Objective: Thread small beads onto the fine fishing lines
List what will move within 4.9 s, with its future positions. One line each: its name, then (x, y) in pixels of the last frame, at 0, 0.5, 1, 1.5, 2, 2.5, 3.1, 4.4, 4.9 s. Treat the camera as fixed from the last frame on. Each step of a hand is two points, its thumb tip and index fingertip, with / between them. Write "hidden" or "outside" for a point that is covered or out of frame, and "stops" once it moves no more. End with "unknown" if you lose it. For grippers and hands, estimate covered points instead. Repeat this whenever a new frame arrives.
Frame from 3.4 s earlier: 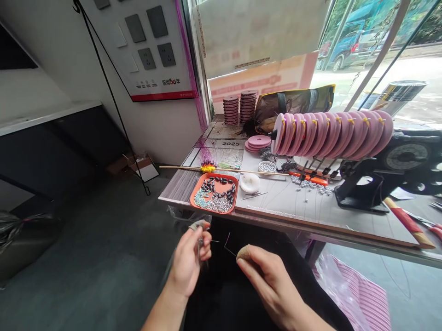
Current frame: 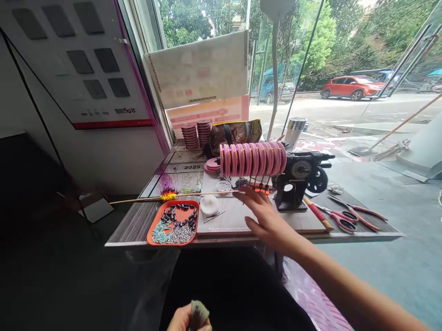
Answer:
thin metal pins: hidden hidden hidden outside (177, 327) outside outside outside outside
right hand: (251, 217)/(232, 197) outside outside (221, 226)/(220, 226) (213, 233)/(215, 240) (215, 226)/(214, 230) (217, 204)/(218, 209) (210, 300)/(210, 316) (209, 300)/(209, 317)

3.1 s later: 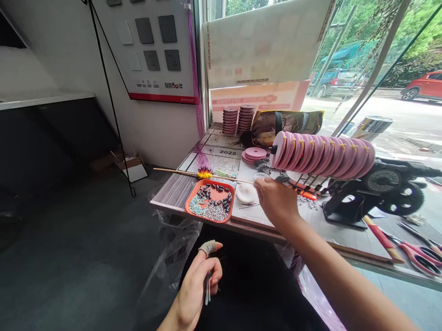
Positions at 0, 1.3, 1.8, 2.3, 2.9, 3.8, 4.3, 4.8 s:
fine fishing line: hidden (232, 263) (231, 264) (231, 262) (231, 264) (224, 285) (227, 270) (225, 281)
thin metal pins: (208, 288) (222, 297) (222, 295) (228, 270) (231, 271) (222, 286) (210, 292) (211, 298)
left hand: (217, 257)/(221, 248) (224, 257)/(221, 273) (221, 260)/(218, 276) (222, 263)/(221, 279) (226, 270)/(231, 282) (219, 269)/(221, 261) (214, 254)/(221, 272) (217, 258)/(221, 280)
right hand: (258, 188)/(255, 193) (245, 271)/(244, 284) (244, 271)/(242, 284) (242, 270)/(242, 285) (238, 264)/(241, 281) (232, 281)/(235, 299) (241, 273)/(236, 280) (236, 282)/(232, 293)

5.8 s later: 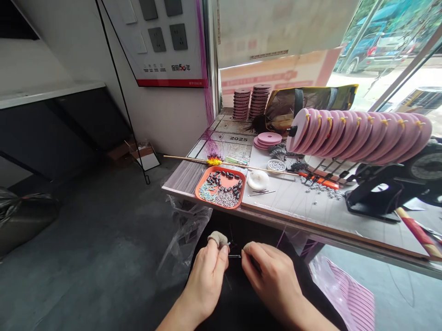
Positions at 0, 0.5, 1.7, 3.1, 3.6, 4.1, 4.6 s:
fine fishing line: (235, 247) (236, 248) (227, 256) (234, 254) (242, 253) (241, 257) (238, 258)
small teal beads: hidden hidden hidden hidden (218, 193) (234, 239) (233, 241)
left hand: (225, 249)/(226, 263) (228, 245)/(231, 251) (159, 178)/(154, 175) (214, 188)/(216, 192) (220, 189)/(215, 191) (233, 235)/(224, 229) (233, 236)/(223, 230)
right hand: (247, 249)/(248, 266) (247, 251)/(245, 260) (245, 263)/(247, 276) (253, 258)/(246, 265) (256, 257)/(251, 266) (258, 264)/(252, 267) (254, 263)/(250, 268)

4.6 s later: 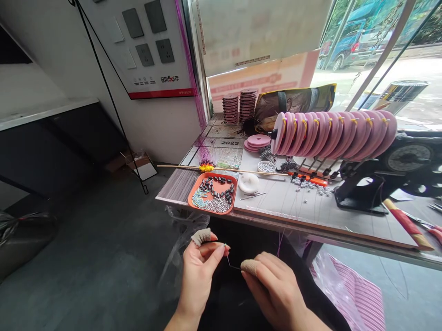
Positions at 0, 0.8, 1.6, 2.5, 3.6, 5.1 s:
fine fishing line: (231, 266) (231, 265) (230, 265) (228, 265) (226, 255) (236, 250)
left hand: (224, 244)/(215, 239) (225, 244)/(214, 238) (226, 244)/(215, 238) (225, 243)/(215, 235) (219, 248)/(217, 246) (237, 243)/(235, 240)
right hand: (246, 270)/(242, 276) (249, 270)/(242, 276) (248, 271)/(242, 277) (244, 271)/(238, 279) (233, 261)/(244, 273) (239, 252)/(251, 263)

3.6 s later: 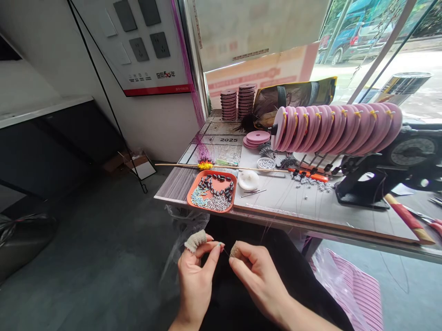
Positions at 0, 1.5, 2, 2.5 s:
fine fishing line: (227, 254) (236, 249) (235, 248) (238, 250)
small teal beads: (221, 246) hidden (236, 250) (240, 251)
left hand: (219, 247)/(217, 245) (237, 242)/(235, 239) unknown
right hand: (234, 260)/(245, 272) (239, 251)/(251, 262) (239, 254)/(250, 260) (245, 255)/(253, 266)

